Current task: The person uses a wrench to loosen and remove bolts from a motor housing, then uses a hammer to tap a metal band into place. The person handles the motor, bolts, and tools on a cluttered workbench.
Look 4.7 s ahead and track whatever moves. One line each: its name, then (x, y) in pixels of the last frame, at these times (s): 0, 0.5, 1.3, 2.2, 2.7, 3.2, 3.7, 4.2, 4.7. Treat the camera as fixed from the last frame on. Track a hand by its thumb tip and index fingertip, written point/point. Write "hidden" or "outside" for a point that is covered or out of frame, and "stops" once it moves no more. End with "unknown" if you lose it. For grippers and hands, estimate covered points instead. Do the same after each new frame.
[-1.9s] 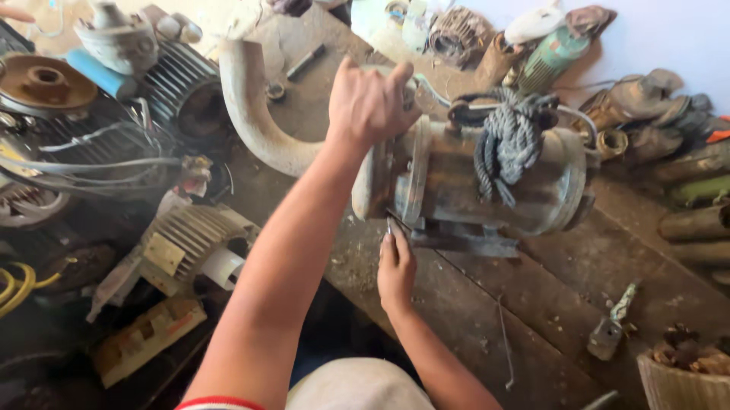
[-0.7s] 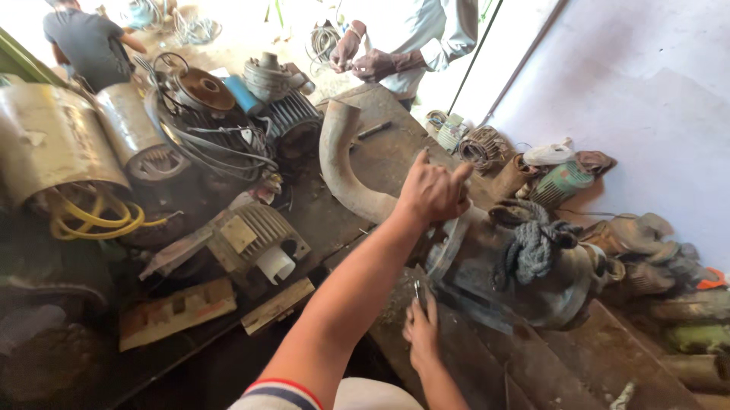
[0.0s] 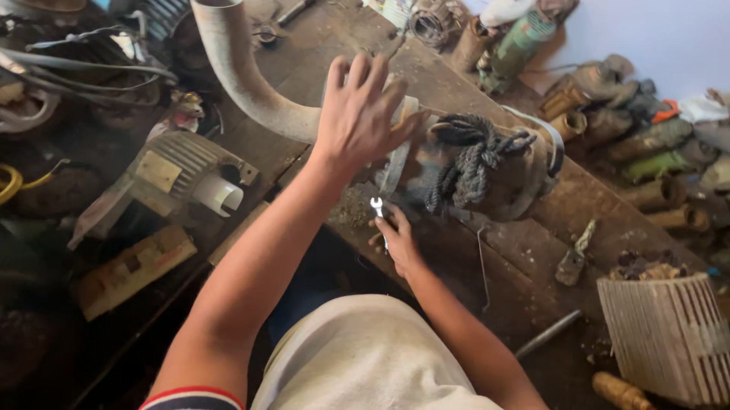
pump motor with curved pipe and rope: (416, 154) (412, 155) (416, 167) (413, 154) (409, 156) (405, 161) stops
left hand: (422, 116)/(401, 77) (432, 116)/(420, 81) (436, 134)/(432, 97) (439, 131)/(433, 102) (435, 132)/(430, 105) stops

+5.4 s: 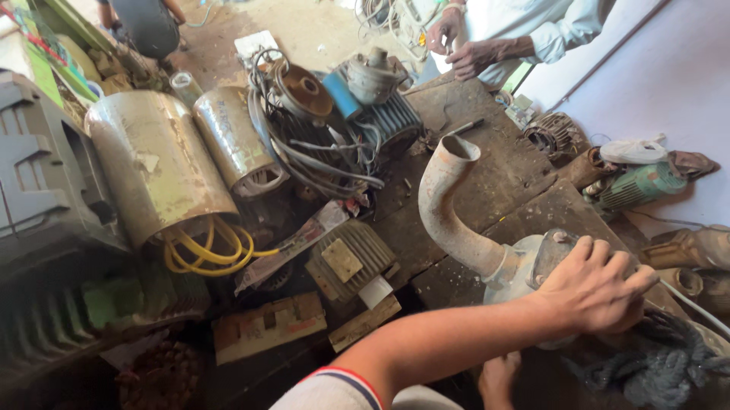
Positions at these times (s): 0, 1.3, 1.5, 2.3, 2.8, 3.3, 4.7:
pump motor with curved pipe and rope: (595, 317) (594, 320) (593, 329) (594, 336) (601, 334) (604, 333) (608, 327)
small open-end wrench: hidden hidden (499, 362) (497, 351) (492, 340) (491, 336) hidden
left hand: (639, 301)/(640, 279) (630, 299)/(633, 274) (632, 306)/(634, 283) (629, 309)/(628, 286) stops
right hand: (492, 333)/(498, 323) (502, 341)/(497, 333) (500, 346)/(502, 329) (498, 334)/(501, 320) (489, 329)/(490, 320) (486, 324)/(481, 319) (479, 311)/(476, 313)

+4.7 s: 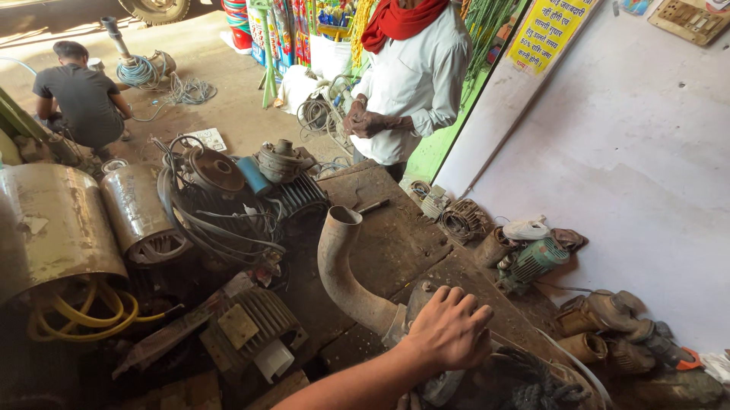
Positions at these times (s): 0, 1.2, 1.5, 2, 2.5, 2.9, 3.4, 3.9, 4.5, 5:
pump motor with curved pipe and rope: (470, 359) (472, 366) (477, 374) (476, 382) (473, 372) (477, 372) (475, 369) (477, 360) (480, 375) (479, 379)
small open-end wrench: hidden outside (417, 405) (416, 405) (405, 399) (410, 394) hidden hidden (411, 409) (412, 408)
right hand: (397, 371)/(394, 374) outside/(396, 396) outside/(414, 397) (411, 397)/(410, 387) (406, 386)/(405, 380) (406, 383)/(406, 379) (409, 394)/(407, 395) (418, 385)/(422, 390) (417, 397)/(411, 401) (414, 404)/outside

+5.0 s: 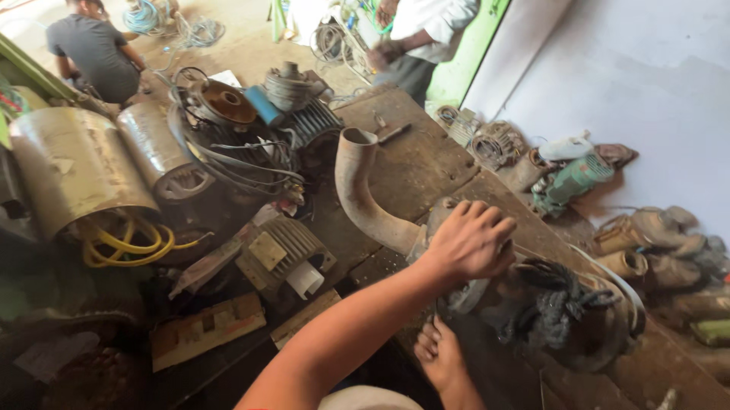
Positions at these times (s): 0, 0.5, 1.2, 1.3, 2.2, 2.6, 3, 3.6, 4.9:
right hand: (437, 317)/(433, 323) (431, 317)/(430, 303) (430, 310)/(432, 303) (430, 310)/(429, 303) (429, 304)/(436, 314) (428, 327)/(432, 316) (432, 313)/(432, 304) (428, 308)/(426, 301) (427, 301)/(426, 305)

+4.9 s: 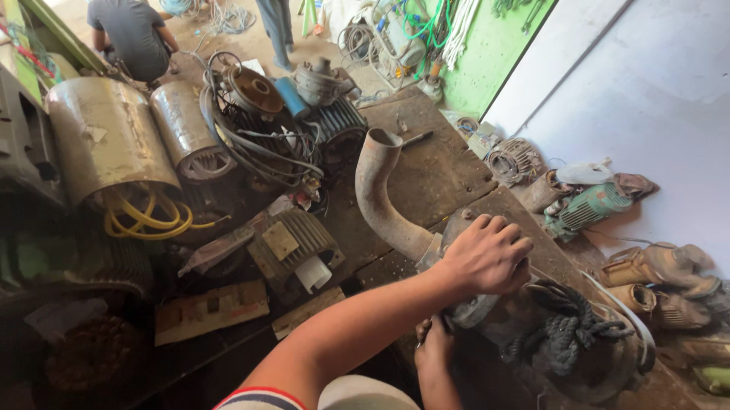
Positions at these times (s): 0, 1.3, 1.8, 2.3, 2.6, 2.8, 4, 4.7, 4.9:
pump motor with curved pipe and rope: (506, 296) (515, 286) (527, 288) stops
small open-end wrench: (425, 330) (433, 322) (447, 317) (447, 315) (446, 312) (444, 309) (449, 314) (447, 311) (443, 308)
left hand: (526, 264)/(520, 251) (533, 262)/(528, 242) (540, 254)/(543, 232) stops
right hand: (434, 310)/(433, 314) (437, 306)/(436, 314) (435, 319)/(438, 311) (442, 310)/(444, 300) (440, 307)/(439, 300) stops

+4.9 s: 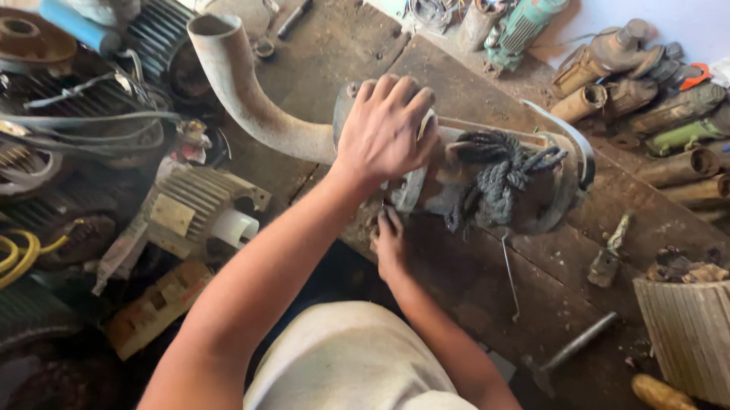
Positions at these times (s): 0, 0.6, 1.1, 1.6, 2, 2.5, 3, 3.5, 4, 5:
pump motor with curved pipe and rope: (433, 167) (422, 173) (421, 176) (420, 173) (407, 164) (408, 154) (429, 156) stops
small open-end wrench: (386, 214) (389, 216) (394, 207) (387, 212) (381, 204) (392, 262) (549, 257) (559, 259) stops
long ring spanner: (511, 277) (511, 277) (511, 277) (511, 277) (511, 277) (511, 277) (504, 257) (459, 275) (400, 225) (395, 222)
left hand: (433, 121)/(425, 102) (443, 115)/(433, 66) (402, 93)/(396, 59) (416, 110)/(407, 76) (408, 101)/(399, 72) (407, 89)/(400, 61) (409, 79)/(397, 49) (395, 65)/(376, 42) (395, 77)/(375, 52) (399, 73)/(383, 48)
right hand: (382, 216)/(380, 209) (386, 216)/(386, 204) (399, 214)/(398, 194) (384, 219)/(392, 199) (381, 218)/(388, 199) (397, 267)/(403, 268) (501, 265)/(520, 264) (464, 296)/(463, 267) (395, 234)/(400, 203) (390, 230)/(399, 205)

